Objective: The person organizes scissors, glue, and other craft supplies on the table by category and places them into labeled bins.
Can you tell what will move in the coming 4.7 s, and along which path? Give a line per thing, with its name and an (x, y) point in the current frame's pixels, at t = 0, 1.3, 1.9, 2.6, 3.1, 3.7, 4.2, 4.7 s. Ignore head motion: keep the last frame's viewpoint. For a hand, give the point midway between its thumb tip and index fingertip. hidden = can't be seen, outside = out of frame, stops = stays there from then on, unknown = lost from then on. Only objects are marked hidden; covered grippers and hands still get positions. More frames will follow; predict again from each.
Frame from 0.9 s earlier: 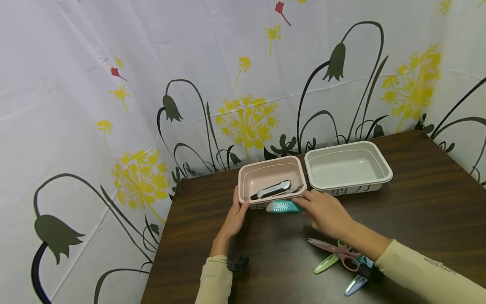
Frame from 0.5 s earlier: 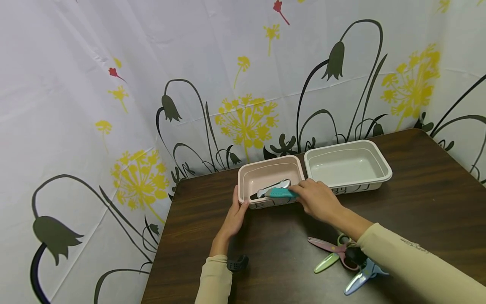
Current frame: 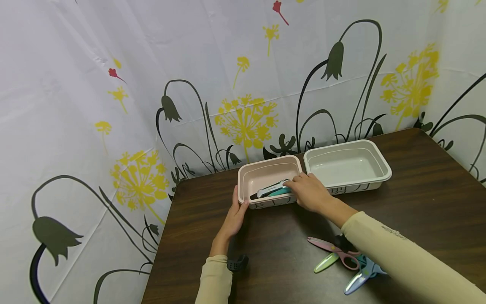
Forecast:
right hand: (280, 187) (278, 188) (272, 194) (277, 220) (299, 238) (320, 251) (325, 256) (325, 255)

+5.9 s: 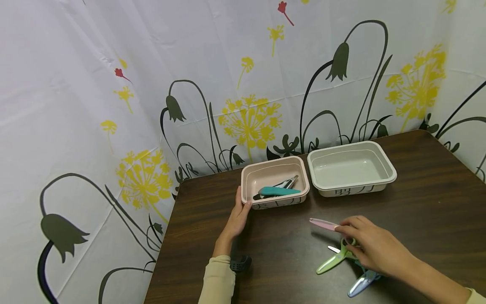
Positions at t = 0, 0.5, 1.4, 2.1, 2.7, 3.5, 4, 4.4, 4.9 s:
pink scissors: (338, 228) (346, 196) (354, 177) stops
right hand: (329, 236) (337, 203) (341, 181) (337, 176) (337, 177) (339, 177) (339, 173) (338, 173) (340, 183)

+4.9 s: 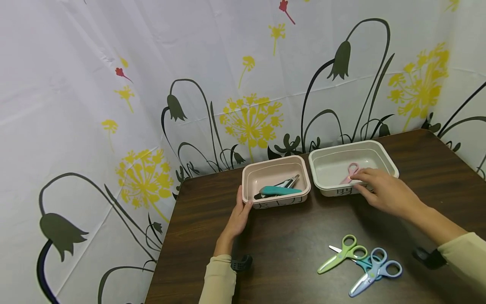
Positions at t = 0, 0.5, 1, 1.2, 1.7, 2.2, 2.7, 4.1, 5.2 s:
green scissors: (342, 254) (342, 254) (342, 254) (342, 254) (343, 255) (343, 255) (343, 254) (354, 190) (357, 184)
right hand: (341, 182) (338, 211) (330, 245) (328, 247) (330, 249) (330, 251) (330, 250) (345, 191) (345, 177)

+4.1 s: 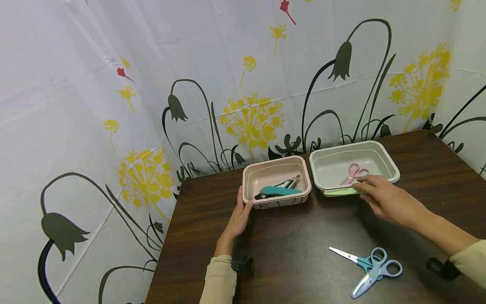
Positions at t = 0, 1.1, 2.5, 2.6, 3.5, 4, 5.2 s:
green scissors: (355, 191) (358, 185) hidden hidden (361, 181) stops
right hand: (345, 192) (346, 178) (342, 178) (341, 180) (342, 249) (350, 268) (356, 273)

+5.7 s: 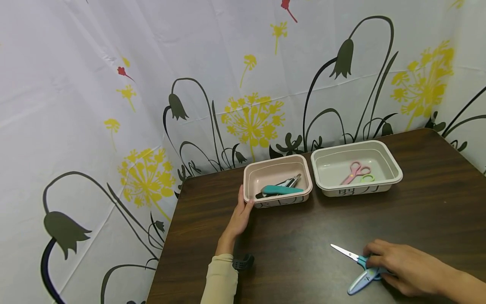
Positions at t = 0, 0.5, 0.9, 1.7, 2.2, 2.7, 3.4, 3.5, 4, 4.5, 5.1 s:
light blue scissors with blade cover: (375, 272) (369, 262) (368, 240) (367, 193) (365, 181) (364, 182) (363, 183) (363, 183) (362, 182) (360, 180) (359, 180)
right hand: (357, 271) (354, 260) (352, 238) (351, 192) (355, 181) (351, 178) (349, 174) (349, 174) (349, 173) (351, 173) (354, 182)

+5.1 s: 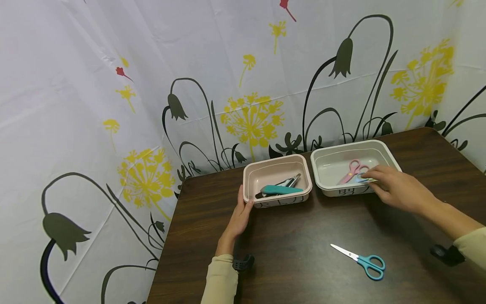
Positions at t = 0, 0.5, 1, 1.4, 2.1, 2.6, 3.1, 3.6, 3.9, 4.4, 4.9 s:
teal-handled scissors with bare blades: (359, 258) (359, 258) (359, 258) (359, 258) (360, 258) (363, 262) (362, 265) (359, 247) (359, 227) (360, 198) (363, 183)
right hand: (354, 182) (351, 212) (346, 246) (345, 259) (349, 262) (354, 264) (354, 267) (351, 248) (351, 229) (352, 199) (352, 184)

